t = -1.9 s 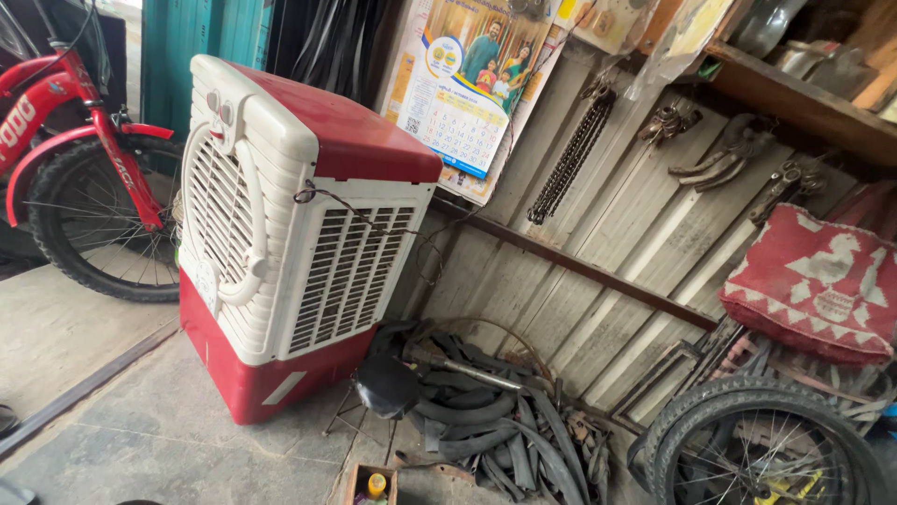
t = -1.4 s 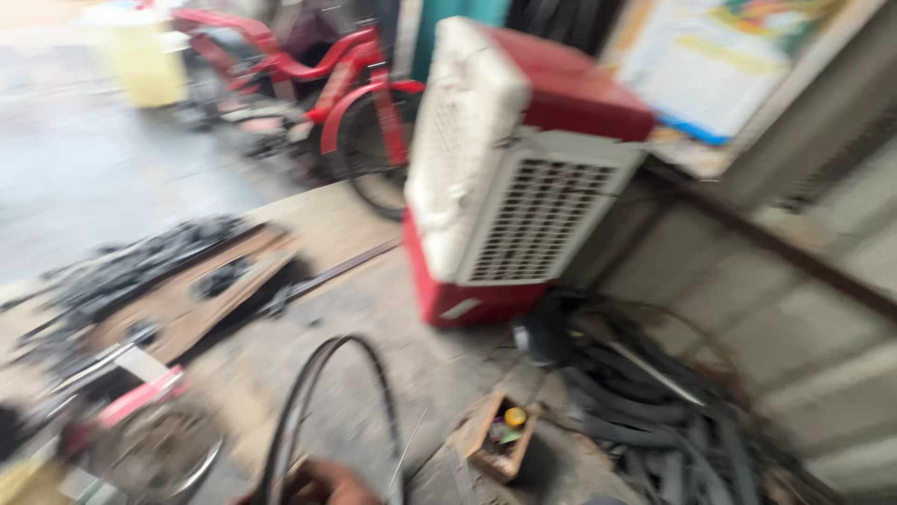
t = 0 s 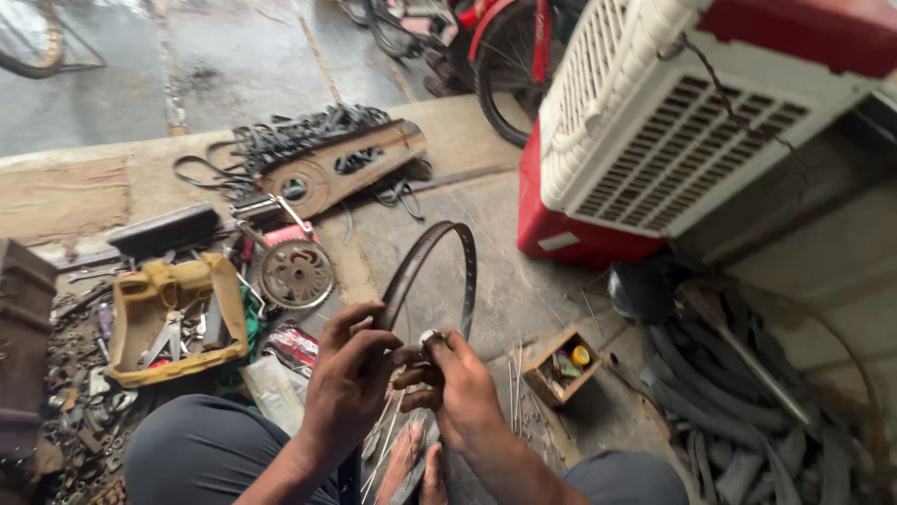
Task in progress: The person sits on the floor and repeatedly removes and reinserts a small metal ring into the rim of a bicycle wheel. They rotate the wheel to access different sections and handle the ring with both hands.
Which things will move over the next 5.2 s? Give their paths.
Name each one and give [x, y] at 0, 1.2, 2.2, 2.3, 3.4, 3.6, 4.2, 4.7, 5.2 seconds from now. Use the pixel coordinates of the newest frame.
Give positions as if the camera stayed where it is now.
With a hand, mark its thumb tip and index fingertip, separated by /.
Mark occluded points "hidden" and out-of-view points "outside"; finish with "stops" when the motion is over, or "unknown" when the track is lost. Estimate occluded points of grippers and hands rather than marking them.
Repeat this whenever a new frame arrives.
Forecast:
black bicycle wheel rim with spokes: [409, 372] [435, 342] [417, 340] [417, 340] [413, 359] [418, 360] [415, 366] [428, 368] [433, 366]
small metal ring (spoke key): [430, 339] [450, 289] [393, 305] [390, 298] [403, 300] hidden hidden hidden [532, 248]
left hand: [396, 353]/[390, 336] [419, 271]/[413, 241] [377, 275]/[379, 264] [378, 276]/[380, 264] [388, 282]/[385, 268] [393, 283]/[390, 268] [393, 285]/[388, 271] [424, 288]/[422, 262] [433, 290]/[432, 266]
right hand: [433, 342]/[422, 342] [453, 289]/[444, 289] [397, 320]/[395, 306] [386, 321]/[397, 302] [390, 303]/[410, 295] [405, 302]/[413, 292] [407, 292]/[389, 295] [436, 285]/[444, 279] [529, 251]/[531, 256]

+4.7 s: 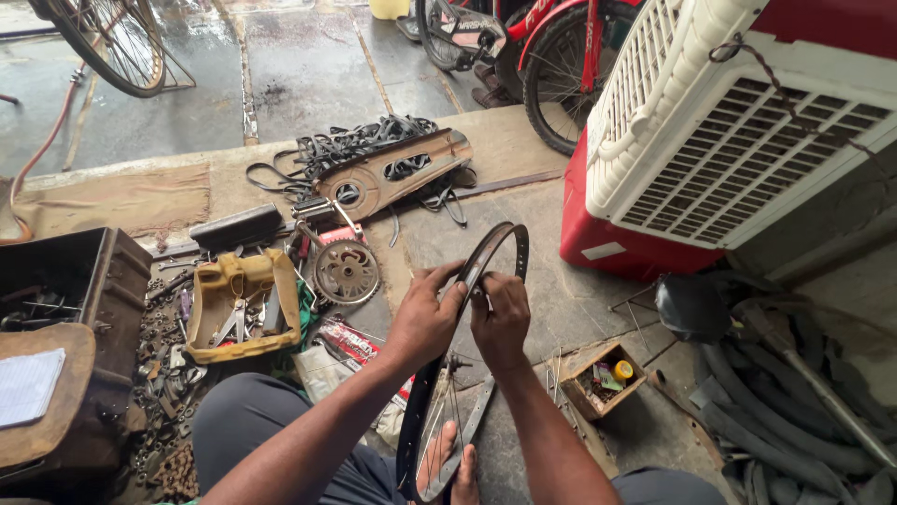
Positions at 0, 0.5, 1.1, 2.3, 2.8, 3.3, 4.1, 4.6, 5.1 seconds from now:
black bicycle wheel rim with spokes: [461, 362] [466, 361] [467, 364] [489, 367] [503, 332] [518, 341] [473, 362] stops
small metal ring (spoke key): hidden [569, 252] [520, 301] [561, 406] [563, 393] [568, 298] [494, 313] [473, 312] [470, 295]
left hand: [460, 286]/[460, 262] [469, 288]/[470, 266] [475, 287]/[473, 283] [500, 353]/[486, 312] [545, 261]/[533, 210] [541, 286]/[549, 246] [473, 271]/[470, 266] stops
right hand: [473, 284]/[480, 278] [566, 255]/[568, 260] [523, 298]/[512, 294] [553, 401]/[562, 399] [561, 388]/[570, 387] [570, 292]/[563, 294] [491, 323]/[497, 309] [457, 321]/[473, 308] [455, 302]/[469, 303]

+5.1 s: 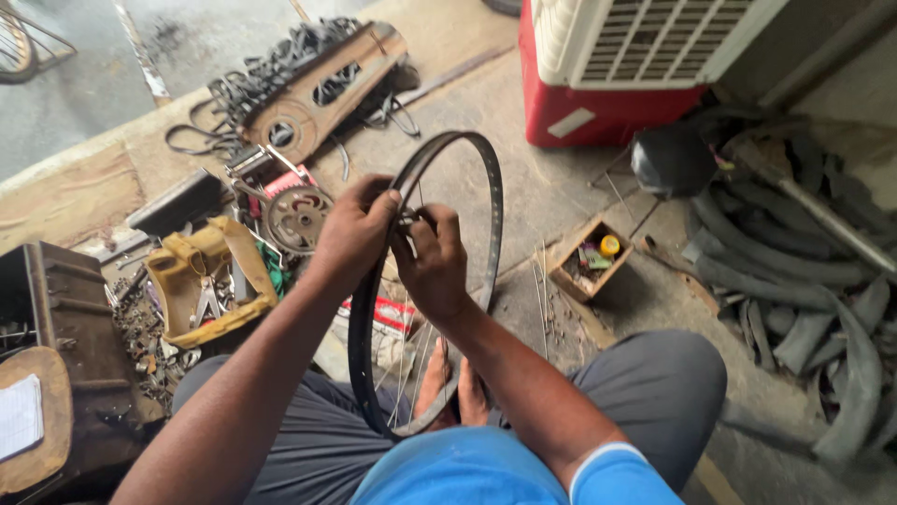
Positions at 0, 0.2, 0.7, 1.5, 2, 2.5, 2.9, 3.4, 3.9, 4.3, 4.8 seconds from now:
small metal ring (spoke key): [406, 217] [402, 222] hidden hidden hidden hidden [435, 219] [455, 209] hidden hidden hidden
left hand: [396, 193]/[397, 185] [396, 195]/[394, 185] [402, 195]/[404, 188] [402, 192]/[395, 195] [406, 192]/[407, 174] [408, 198]/[411, 192] [402, 217]/[407, 208] [422, 217]/[430, 200] [398, 231]/[398, 206] [396, 227]/[395, 200] [403, 230]/[401, 206]
right hand: [393, 230]/[408, 227] [400, 234]/[414, 226] [421, 217]/[422, 208] [406, 223]/[418, 210] [434, 196]/[427, 202] [424, 211]/[424, 202] [430, 223]/[443, 219] [453, 210]/[468, 202] [419, 243]/[427, 239] [409, 260]/[413, 246] [404, 258]/[424, 234]

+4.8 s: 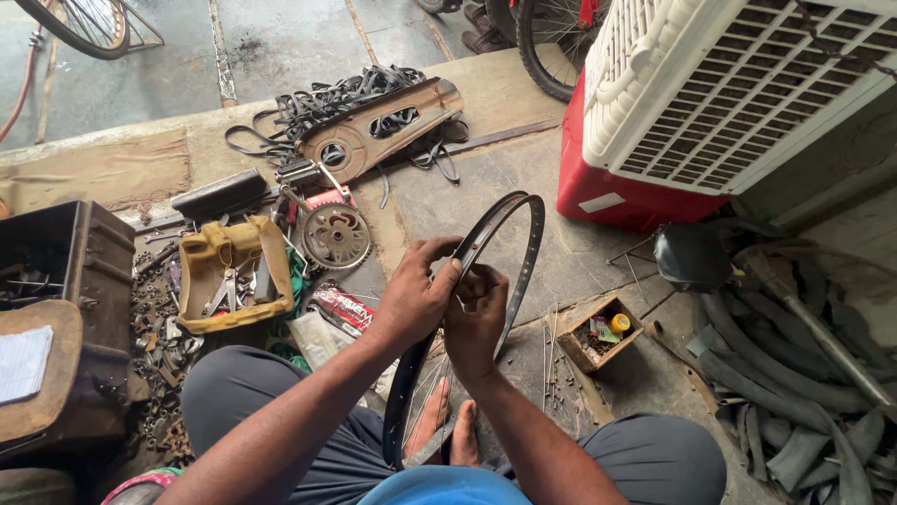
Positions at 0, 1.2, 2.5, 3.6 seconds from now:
left hand: [454, 263]/[454, 242] [460, 280]/[465, 248] [464, 279]/[462, 259] [461, 281]/[457, 263]
right hand: [444, 290]/[467, 272] [484, 267]/[472, 256] [501, 274]/[491, 263] [478, 294]/[487, 272]

